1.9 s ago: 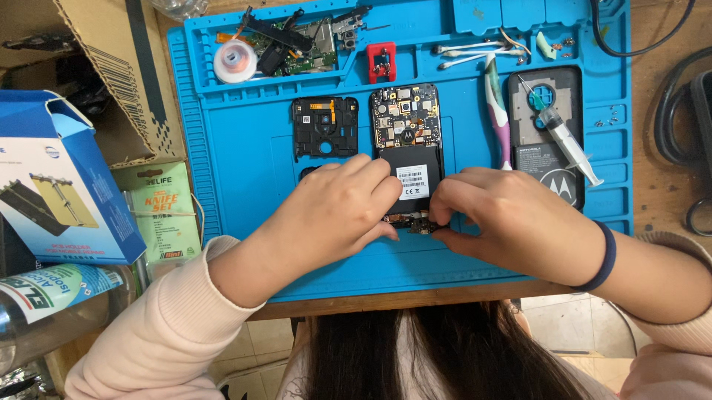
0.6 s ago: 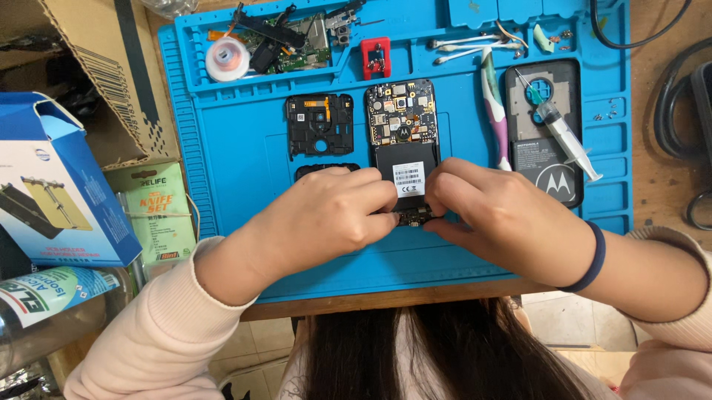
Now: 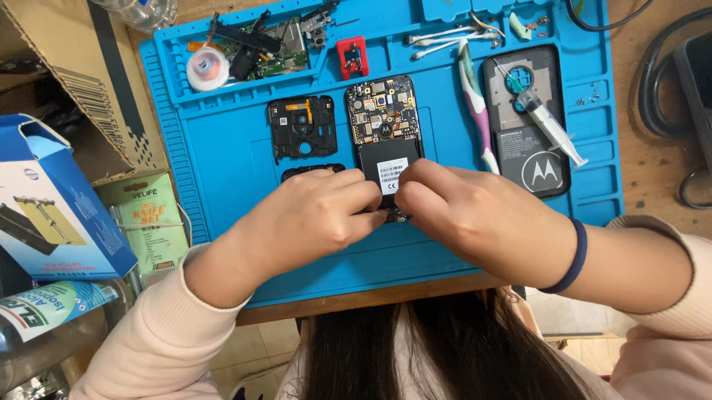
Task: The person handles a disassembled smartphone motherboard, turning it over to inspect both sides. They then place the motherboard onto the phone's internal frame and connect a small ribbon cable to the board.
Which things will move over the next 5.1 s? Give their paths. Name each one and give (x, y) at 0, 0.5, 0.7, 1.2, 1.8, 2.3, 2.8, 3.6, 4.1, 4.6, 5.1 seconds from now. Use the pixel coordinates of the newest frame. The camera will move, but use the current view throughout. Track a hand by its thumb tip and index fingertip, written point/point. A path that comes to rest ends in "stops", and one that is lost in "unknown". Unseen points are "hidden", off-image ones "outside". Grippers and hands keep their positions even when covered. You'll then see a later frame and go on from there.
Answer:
left hand: (388, 216)/(359, 215) (388, 217)/(359, 219) (386, 213)/(360, 218) (383, 212)/(363, 218) (381, 211)/(360, 222) (379, 211)/(357, 222) (376, 212)/(363, 221) (385, 251)/(401, 215) (368, 225)/(397, 219) (367, 222)/(383, 223) (348, 219)/(400, 220)
right hand: (425, 210)/(423, 209) (423, 216)/(422, 205) (422, 221)/(420, 208) (419, 219)/(418, 206) (414, 227)/(419, 207) (419, 220)/(420, 206) (417, 215)/(420, 203) (418, 216)/(426, 201) (449, 217)/(416, 204) (427, 218)/(432, 211) (451, 206)/(419, 205)

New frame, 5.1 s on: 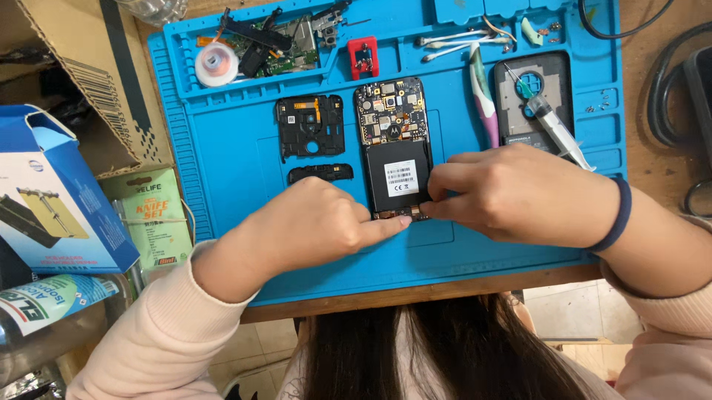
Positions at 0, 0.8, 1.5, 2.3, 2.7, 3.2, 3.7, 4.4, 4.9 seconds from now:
small charging port circuit board: (400, 213) (399, 210) (404, 228) (401, 238) (402, 233) (406, 230) (409, 231) (404, 250) (404, 250)
left hand: (351, 219)/(404, 221) (382, 231)/(364, 231) (369, 240)/(390, 216) (371, 258)/(382, 206) (366, 291)/(381, 211) (376, 289)/(385, 213) (389, 267)/(385, 216) (374, 204)/(366, 189) (306, 195)/(303, 153)
right hand: (456, 207)/(424, 206) (454, 223)/(436, 212) (447, 233)/(437, 220) (451, 233)/(449, 234) (453, 232)/(450, 232) (450, 235)/(449, 231) (448, 238)/(449, 233) (426, 194)/(427, 188) (417, 172)/(420, 149)

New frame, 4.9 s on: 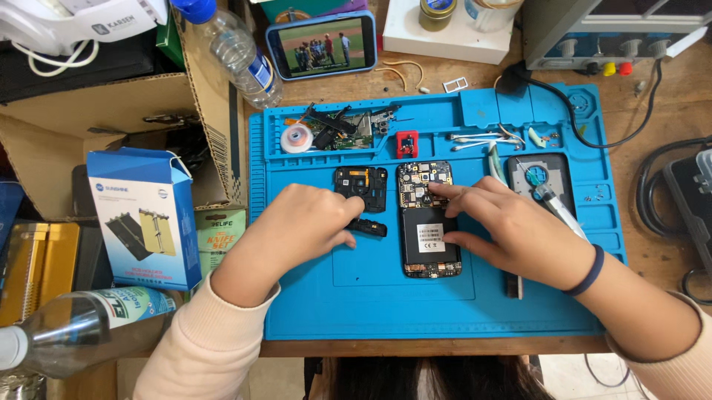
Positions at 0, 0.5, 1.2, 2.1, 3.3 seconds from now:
opened smartphone frame with motherboard: (429, 219) (427, 218) (426, 220) (420, 242) (426, 243)
left hand: (351, 246)/(353, 212) (357, 240)/(348, 224) (368, 252)/(355, 228) (402, 275)/(394, 247) (361, 254)/(348, 230)
right hand: (447, 236)/(450, 218) (452, 228)/(450, 218) (470, 194)/(454, 169) (460, 213)/(443, 196) (525, 190)/(547, 189)

